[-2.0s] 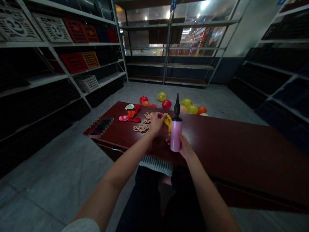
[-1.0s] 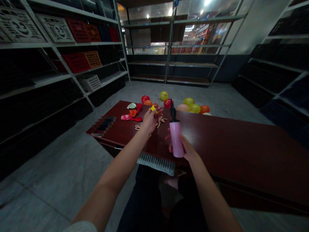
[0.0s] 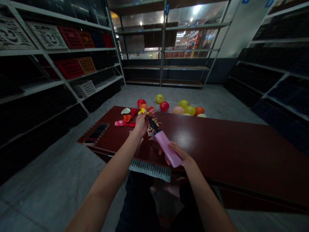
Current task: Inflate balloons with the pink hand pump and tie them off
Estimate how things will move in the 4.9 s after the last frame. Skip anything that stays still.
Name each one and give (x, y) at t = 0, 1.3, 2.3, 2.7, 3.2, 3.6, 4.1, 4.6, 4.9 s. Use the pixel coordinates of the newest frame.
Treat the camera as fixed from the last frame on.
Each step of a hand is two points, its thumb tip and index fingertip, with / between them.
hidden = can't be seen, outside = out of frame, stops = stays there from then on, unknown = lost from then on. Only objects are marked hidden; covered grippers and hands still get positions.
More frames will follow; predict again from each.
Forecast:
pink hand pump: (162, 139) (159, 141) (177, 136) (183, 134) (171, 136) (175, 134) (181, 134) (170, 136) (170, 136)
yellow printed balloon: (142, 111) (141, 117) (126, 110) (152, 110) (129, 114) (125, 109) (148, 114) (126, 115) (115, 105)
left hand: (147, 109)/(148, 107) (150, 108)/(154, 116) (138, 106)/(142, 116) (163, 109)/(167, 120) (139, 109)/(146, 117) (132, 104)/(140, 112) (158, 110)/(165, 120) (136, 110)/(141, 118) (126, 100)/(131, 110)
right hand: (168, 144)/(162, 146) (162, 148)/(159, 147) (180, 141)/(183, 135) (184, 139)/(187, 133) (177, 141)/(179, 135) (180, 140)/(181, 134) (184, 139)/(187, 133) (177, 142)/(178, 135) (176, 142)/(177, 136)

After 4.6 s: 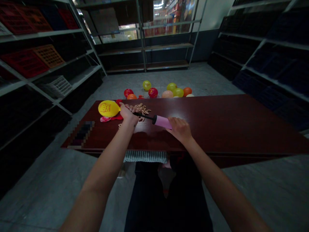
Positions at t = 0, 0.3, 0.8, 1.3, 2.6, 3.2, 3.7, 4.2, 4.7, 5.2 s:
pink hand pump: (160, 121) (160, 121) (170, 116) (156, 118) (146, 114) (164, 119) (149, 116) (151, 114) (158, 120) (149, 115)
yellow printed balloon: (109, 108) (92, 99) (125, 87) (104, 98) (101, 104) (93, 109) (105, 110) (100, 106) (95, 101) (105, 105)
left hand: (120, 101)/(127, 109) (105, 92)/(114, 102) (137, 83)/(143, 95) (118, 92)/(122, 99) (119, 97)/(119, 102) (111, 99)/(113, 105) (123, 100)/(127, 107) unknown
right hand: (168, 126)/(169, 119) (168, 126)/(168, 120) (174, 122)/(175, 116) (162, 124)/(163, 120) (153, 122)/(158, 116) (171, 124)/(173, 119) (156, 123)/(160, 117) (157, 120)/(161, 114) (165, 126)/(167, 122) (156, 121)/(160, 115)

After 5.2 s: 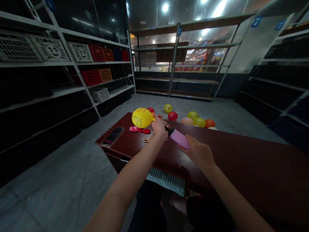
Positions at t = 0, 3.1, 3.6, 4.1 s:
pink hand pump: (176, 136) (177, 142) (177, 141) (183, 141)
yellow printed balloon: (142, 118) hidden (128, 108) (145, 116)

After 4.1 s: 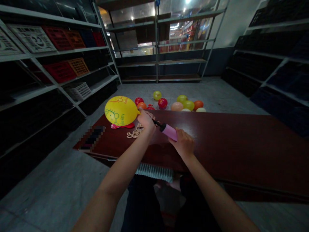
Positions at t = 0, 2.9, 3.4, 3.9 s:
pink hand pump: (168, 130) (168, 130) (162, 133) (161, 135)
yellow printed balloon: (121, 111) (125, 108) (116, 116) (92, 118)
left hand: (140, 107)/(146, 115) (144, 107)/(148, 114) (136, 112)/(141, 119) (115, 108)/(116, 114)
right hand: (172, 136)/(175, 129) (170, 136)/(175, 129) (165, 139)/(170, 132) (168, 141)/(172, 134)

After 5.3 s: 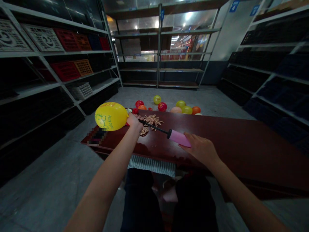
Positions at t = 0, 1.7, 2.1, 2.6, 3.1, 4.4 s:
pink hand pump: (176, 137) (180, 129) (173, 128) (176, 133) (176, 132) (180, 139)
yellow printed balloon: (111, 116) (116, 119) (128, 118) (115, 115) (109, 116) (111, 112)
left hand: (134, 111)/(133, 115) (136, 108)/(139, 113) (149, 109)/(153, 116) (136, 110)/(137, 114) (134, 107)/(138, 113) (136, 111)/(138, 115)
right hand: (182, 143)/(185, 135) (183, 135)/(188, 129) (175, 135)/(181, 130) (181, 139)/(184, 133) (178, 139)/(182, 134) (185, 150)/(183, 146)

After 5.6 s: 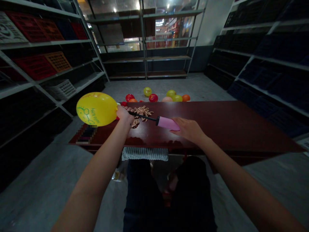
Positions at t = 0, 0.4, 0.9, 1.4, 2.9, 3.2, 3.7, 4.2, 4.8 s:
pink hand pump: (164, 122) (168, 122) (164, 118) (164, 123) (154, 121) (155, 119) (161, 116) (157, 118) (157, 120)
yellow printed balloon: hidden (90, 113) (111, 111) (108, 114) (94, 108) (72, 92) (113, 89) (110, 94) hidden
right hand: (171, 130)/(171, 120) (173, 130)/(174, 122) (168, 126)/(170, 118) (170, 129)/(172, 122) (160, 126)/(160, 119) (160, 125)/(161, 119) (164, 123)/(166, 117) (161, 124)/(163, 118) (162, 124)/(163, 119)

